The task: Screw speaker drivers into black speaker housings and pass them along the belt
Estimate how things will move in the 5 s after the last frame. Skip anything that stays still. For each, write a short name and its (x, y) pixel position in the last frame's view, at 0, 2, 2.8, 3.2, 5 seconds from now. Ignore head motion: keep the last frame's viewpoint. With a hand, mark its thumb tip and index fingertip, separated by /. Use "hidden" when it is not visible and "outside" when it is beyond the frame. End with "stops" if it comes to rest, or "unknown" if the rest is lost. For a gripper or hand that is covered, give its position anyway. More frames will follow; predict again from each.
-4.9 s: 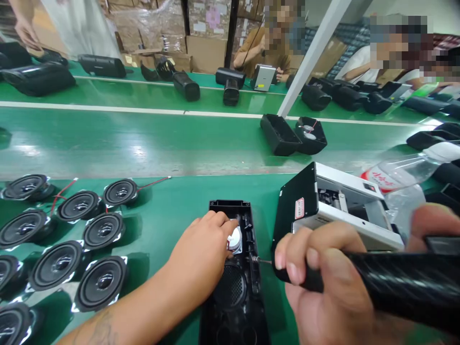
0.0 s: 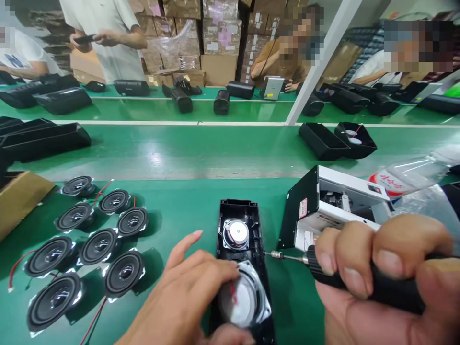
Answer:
black electric screwdriver: hidden outside (416, 320) (371, 329) hidden
black speaker housing: (242, 268) (242, 268) (242, 268) (242, 268) (222, 280)
speaker driver with red wire: (242, 296) (241, 278) (248, 272) (249, 272) (229, 261)
left hand: (240, 323)/(235, 280) (226, 282)/(253, 271) (232, 281)/(243, 279) (236, 281)/(245, 279) (200, 250)/(215, 234)

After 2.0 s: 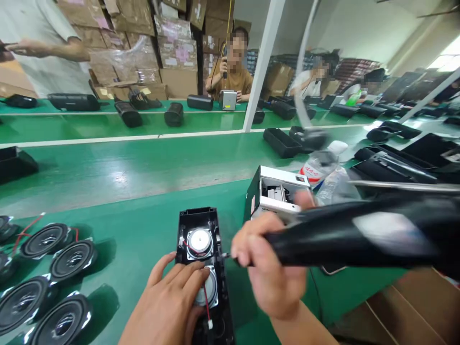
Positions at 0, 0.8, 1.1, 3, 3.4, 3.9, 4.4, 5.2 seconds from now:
black electric screwdriver: (345, 235) (297, 276) (276, 293) (442, 237) (353, 235) (278, 217) (269, 203) (258, 203)
black speaker housing: (203, 276) (203, 276) (203, 276) (181, 294) (205, 293) (204, 282) (204, 277) (208, 283)
speaker driver with red wire: (203, 286) (210, 278) (211, 278) (193, 272) (205, 263) stops
left hand: (189, 296)/(215, 275) (196, 292)/(205, 286) (200, 291)/(208, 286) (158, 269)/(178, 248) (195, 275)/(198, 248) (201, 287)/(202, 250) (202, 288)/(202, 250) (197, 270)/(204, 247)

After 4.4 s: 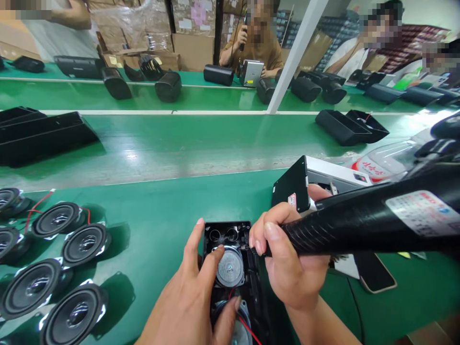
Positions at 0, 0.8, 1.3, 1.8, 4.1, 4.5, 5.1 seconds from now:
black electric screwdriver: (367, 220) (332, 213) hidden hidden hidden hidden outside
black speaker housing: (231, 287) (237, 296) (236, 298) (233, 307) (251, 318) stops
speaker driver with red wire: (229, 266) (231, 266) (232, 267) (229, 270) (235, 259) stops
left hand: (224, 291)/(225, 251) (222, 275)/(229, 247) (233, 326)/(242, 313) (225, 287)/(241, 294) (235, 296)/(250, 259) (292, 312)/(286, 320) (279, 235)/(286, 215)
right hand: (269, 223)/(308, 190) (271, 232)/(287, 233) (442, 261)/outside unknown

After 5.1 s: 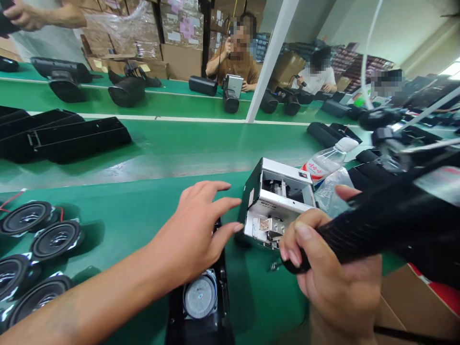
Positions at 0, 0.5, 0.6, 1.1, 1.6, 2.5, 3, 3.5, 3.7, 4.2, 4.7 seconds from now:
black electric screwdriver: (377, 222) (284, 275) (274, 264) (271, 238) (294, 250) (427, 273) (377, 238) (303, 291) (289, 266) (282, 265) (391, 262)
black speaker housing: (199, 283) (196, 278) (196, 277) (198, 276) (200, 276) (201, 276) (201, 276) (201, 276) (201, 276) (201, 276) (202, 268)
left hand: (235, 221)/(241, 205) (186, 268)/(200, 238) (185, 268)/(200, 238) (185, 272)/(200, 238) (187, 273)/(198, 236) (277, 232)/(276, 242) (256, 201)/(268, 206) (190, 222)/(194, 207) (185, 239)/(184, 215) (188, 250)/(200, 233) (211, 275)/(212, 284)
right hand: (298, 218)/(339, 187) (263, 248)/(264, 265) (246, 241)/(268, 221) (227, 238)/(252, 206) (223, 249)/(248, 220) (402, 243)/(403, 271) (294, 224)/(334, 196) (278, 264)/(307, 264) (242, 248)/(285, 212) (249, 248)/(295, 213) (344, 225)/(368, 229)

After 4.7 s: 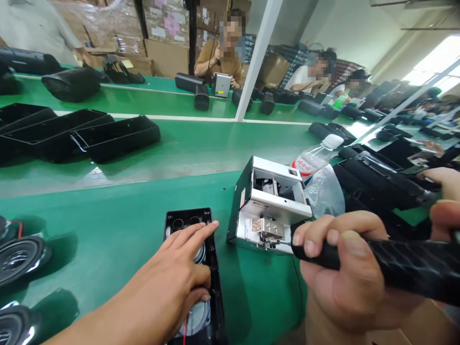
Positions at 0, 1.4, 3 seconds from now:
black electric screwdriver: (388, 264) (271, 277) (359, 280)
left hand: (202, 285)/(204, 295) (187, 302)/(196, 237) (184, 284)/(180, 227)
right hand: (339, 225)/(362, 228) (270, 248)/(290, 221) (243, 265)/(241, 271)

